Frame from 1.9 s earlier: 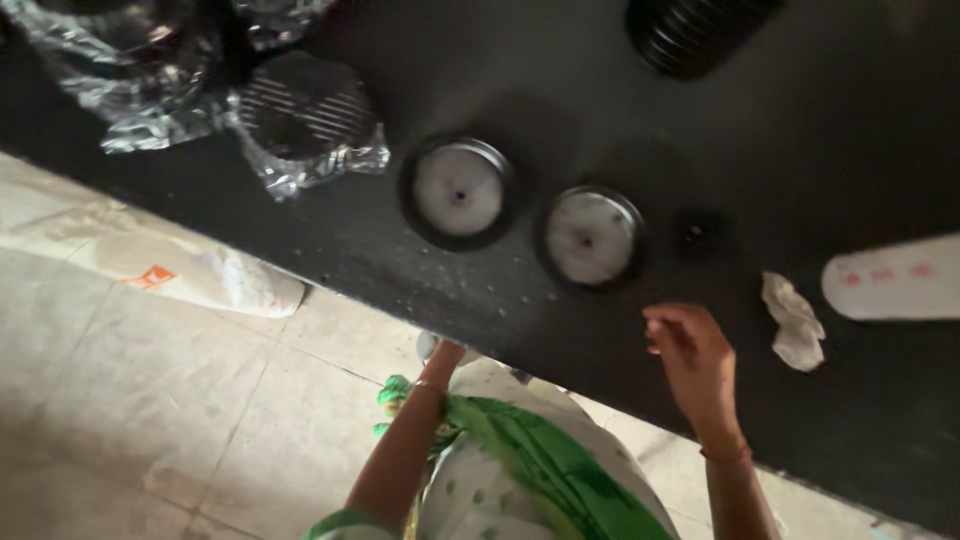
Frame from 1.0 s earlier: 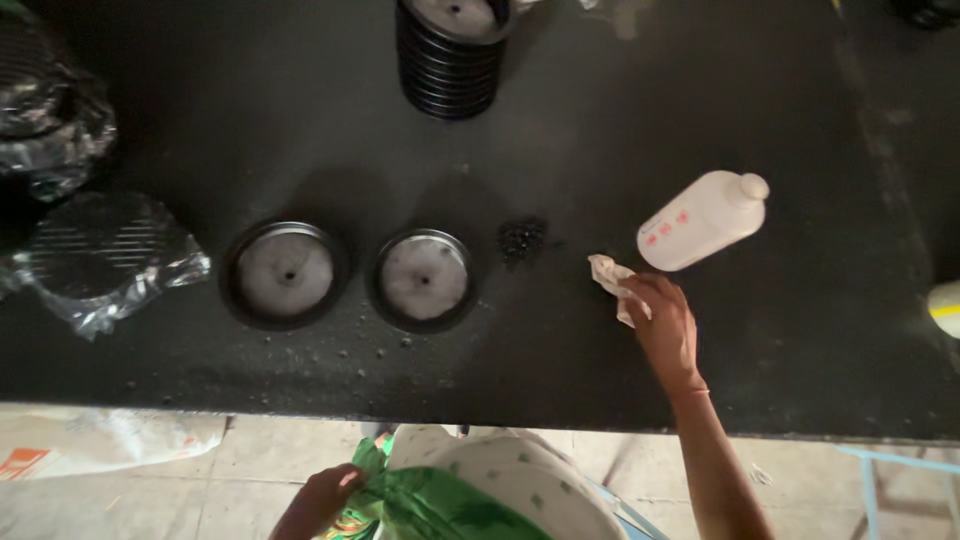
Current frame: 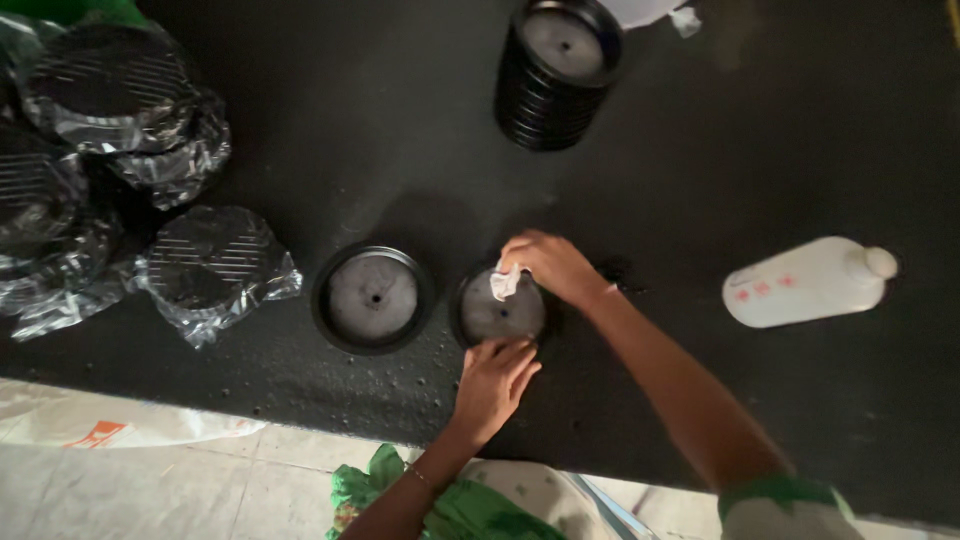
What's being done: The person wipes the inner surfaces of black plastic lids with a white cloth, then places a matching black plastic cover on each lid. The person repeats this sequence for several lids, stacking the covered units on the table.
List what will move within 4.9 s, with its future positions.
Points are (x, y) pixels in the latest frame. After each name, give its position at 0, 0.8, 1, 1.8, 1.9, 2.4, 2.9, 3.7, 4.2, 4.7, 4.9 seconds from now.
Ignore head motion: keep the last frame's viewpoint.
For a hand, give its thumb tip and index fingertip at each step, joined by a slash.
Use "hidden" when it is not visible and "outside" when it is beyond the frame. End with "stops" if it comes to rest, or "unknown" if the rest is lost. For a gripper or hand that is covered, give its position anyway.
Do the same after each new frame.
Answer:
white cloth: (506, 282) (538, 264) (482, 250) (444, 308) (453, 279) (450, 336) (455, 336) (555, 295) (519, 376) (701, 349) (701, 349)
black round lid with grey inside: (501, 309) (488, 305) (468, 304) (496, 298) (496, 305) (492, 300) (498, 310) (506, 315) (514, 319) (532, 333) (536, 327)
left hand: (536, 364)/(532, 344) (535, 368)/(533, 343) (531, 369)/(530, 347) (521, 368)/(530, 339) (526, 372)/(528, 354) (526, 365)/(522, 355) (461, 285)/(464, 261) (477, 277)/(483, 255) (472, 296)/(466, 269) (509, 363)/(520, 351) (480, 355)/(473, 334)
right hand: (525, 262)/(508, 261) (548, 272)/(544, 259) (494, 267)/(481, 253) (452, 313)/(437, 308) (474, 291)/(465, 283) (467, 338)/(449, 331) (472, 334)/(453, 329) (583, 302)/(563, 290) (546, 388)/(541, 371) (661, 305)/(657, 288) (647, 296)/(641, 282)

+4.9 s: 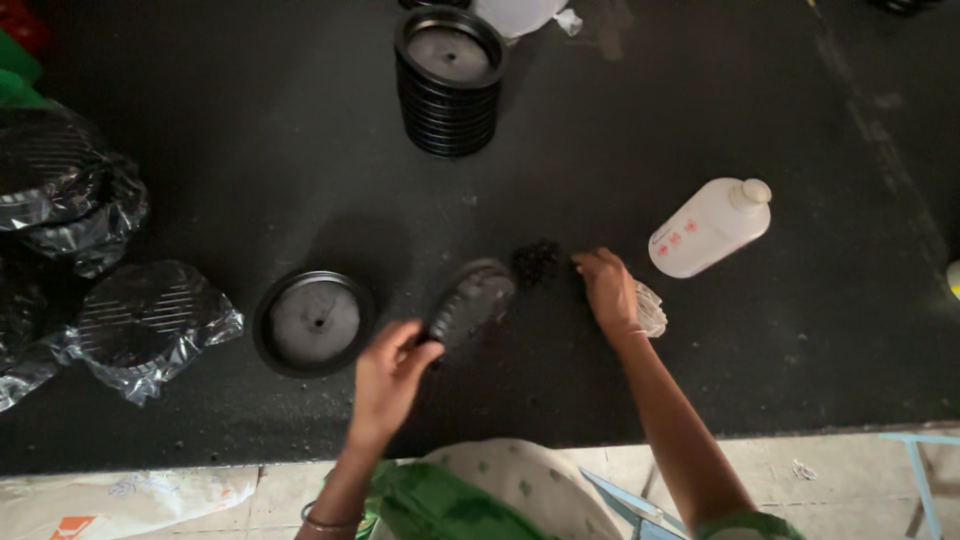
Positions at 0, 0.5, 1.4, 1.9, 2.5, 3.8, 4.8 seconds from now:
white cloth: (650, 309) (650, 309) (650, 309) (650, 309) (650, 309) (650, 309) (605, 291)
black round lid with grey inside: (470, 305) (449, 343) (446, 346) (450, 346) (459, 344) (455, 42) (452, 57)
black round lid with grey inside: (315, 322) (315, 322) (315, 322) (315, 322) (315, 322) (315, 322) (420, 337)
left hand: (434, 351)/(424, 333) (400, 346)/(397, 336) (420, 355)/(405, 332) (423, 357)/(402, 333) (437, 362)/(415, 323) (283, 390)/(266, 374) (413, 405)/(426, 378)
right hand: (585, 268)/(577, 256) (581, 286)/(587, 272) (457, 344)/(454, 331) (462, 346)/(460, 331) (473, 350)/(455, 274) (472, 88)/(465, 76) (628, 306)/(610, 292)

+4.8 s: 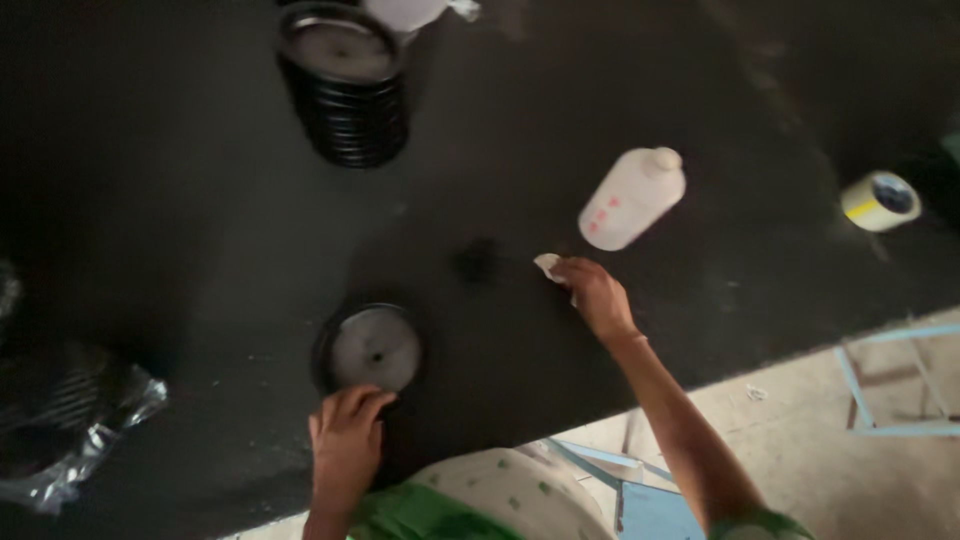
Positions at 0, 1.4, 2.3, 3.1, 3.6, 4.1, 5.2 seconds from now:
white cloth: (550, 267) (608, 252) (579, 139) (399, 355) (394, 342) (329, 322) (302, 419)
black round lid with grey inside: (372, 354) (381, 358) (379, 355) (355, 362) (360, 365) (361, 367) (350, 364)
white plastic bottle: (631, 198) (633, 183) (608, 176) stops
left hand: (379, 425)/(386, 395) (391, 437)/(383, 418) (412, 410)/(409, 390) (439, 402)/(374, 360) (437, 397)/(368, 358) (441, 399)/(379, 359) (410, 456)/(380, 409)
right hand: (573, 280)/(553, 270) (630, 207)/(611, 195) (629, 145)/(612, 148) (434, 345)/(400, 346) (423, 332)/(391, 332) (362, 314)/(333, 316) (321, 406)/(298, 418)

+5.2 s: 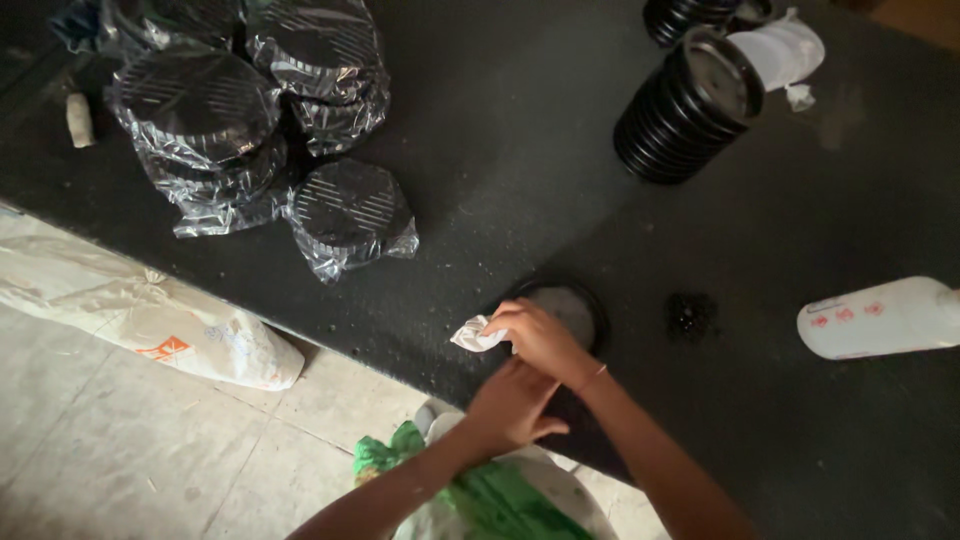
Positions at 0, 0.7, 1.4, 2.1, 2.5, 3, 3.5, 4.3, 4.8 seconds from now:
white cloth: (478, 334) (509, 387) (589, 321) (737, 381) (795, 384) stops
black round lid with grey inside: (558, 321) (560, 326) (562, 334) (563, 329) (577, 345) (535, 335) (542, 336) (550, 338) (556, 338)
left hand: (559, 427)/(560, 372) (527, 296)/(531, 276) (538, 291)/(551, 274) (542, 391)/(546, 356) (534, 353)/(540, 337) (491, 309)/(489, 300) (502, 311)/(496, 303) (518, 329)/(508, 301) (521, 332)/(510, 299)
right hand: (507, 336)/(487, 332) (546, 370)/(518, 378) (615, 322)/(597, 314) (748, 415)/(751, 390) (726, 344)/(731, 330) (718, 354)/(724, 345) (690, 340)/(699, 330) (562, 340)/(560, 326) (580, 327)/(597, 277)

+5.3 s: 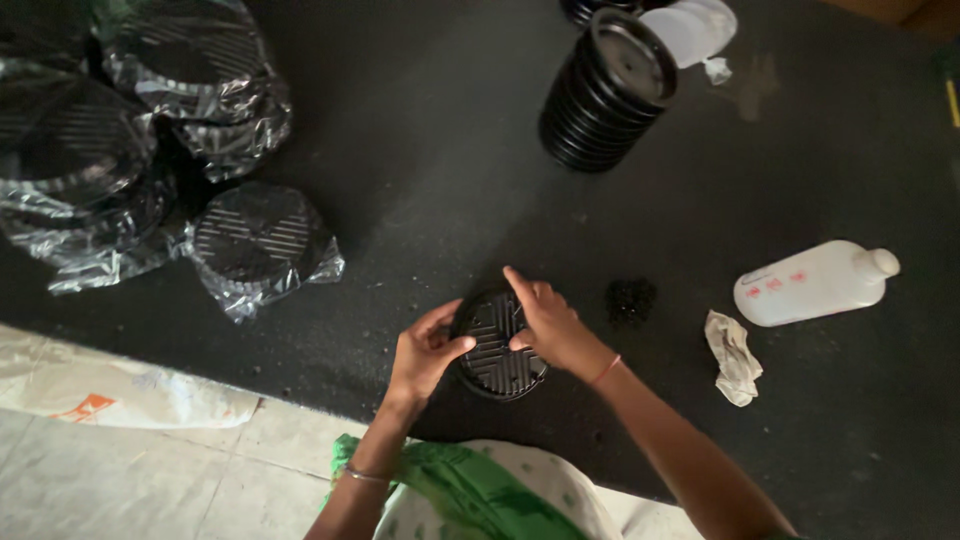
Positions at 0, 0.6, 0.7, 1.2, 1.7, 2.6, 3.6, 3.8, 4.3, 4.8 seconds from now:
black round lid with grey inside: (501, 343) (526, 295) (567, 230) (655, 33) (640, 39) (630, 52) (628, 45) (625, 47) (630, 57) (632, 50)
left hand: (473, 344)/(461, 304) (468, 300)/(462, 259) (461, 278)/(447, 231) (488, 243)/(487, 214) (582, 51)/(548, 35) (587, 36)/(571, 53) (583, 6)/(568, 18) (577, 4)/(570, 26) (580, 22)/(577, 30) (505, 154)/(486, 114)
right hand: (516, 351)/(513, 273) (563, 316)/(558, 308) (604, 263)/(606, 240) (651, 87)/(646, 72) (689, 58)/(695, 47) (670, 89)/(658, 107) (691, 44)/(683, 60) (674, 42)/(655, 69) (666, 73)/(653, 85) (702, 146)/(700, 131)

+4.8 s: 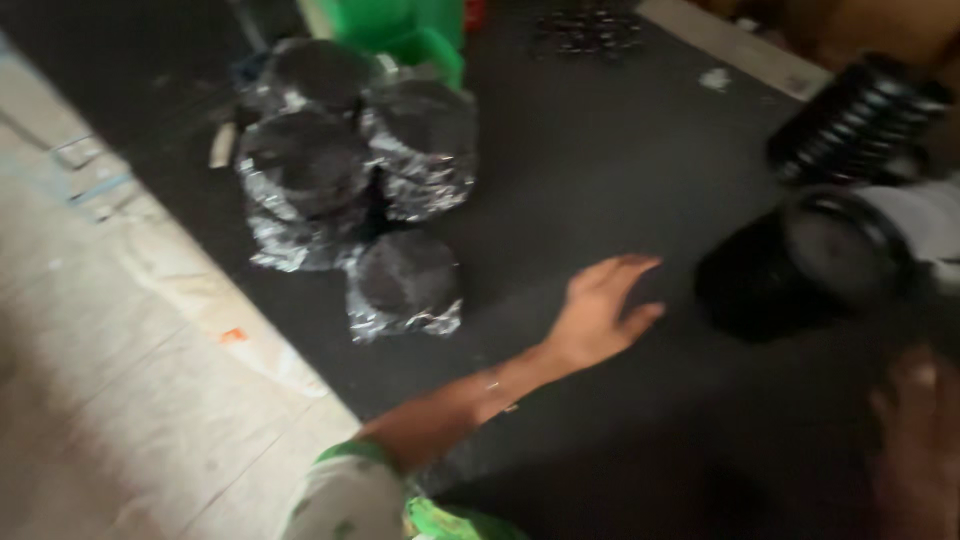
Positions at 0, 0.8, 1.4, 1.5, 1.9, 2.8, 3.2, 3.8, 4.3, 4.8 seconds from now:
black ribbed round lid: (405, 274) (538, 396) (540, 437) (532, 434) (523, 438) (537, 435) (535, 450) (531, 460) (612, 403) (621, 374)
clear plastic bag: (405, 288) (535, 409) (538, 451) (529, 449) (518, 455) (543, 466) (527, 453) (520, 465) (446, 471) outside
left hand: (646, 302)/(642, 257) (519, 389)/(503, 327) (546, 451)/(537, 381) (536, 447)/(537, 396) (523, 440)/(526, 426) (515, 383)/(512, 380) (574, 434)/(569, 423) (479, 386)/(485, 385) (421, 461)/(400, 410) outside
right hand: (900, 376)/(902, 355) (603, 397)/(600, 390) (567, 461)/(577, 411) (563, 455)/(568, 405) (544, 449)/(546, 432) (614, 440)/(622, 429) (559, 439)/(569, 420) (544, 489)/(568, 442) (640, 445)/(660, 442) (664, 423)/(670, 422)

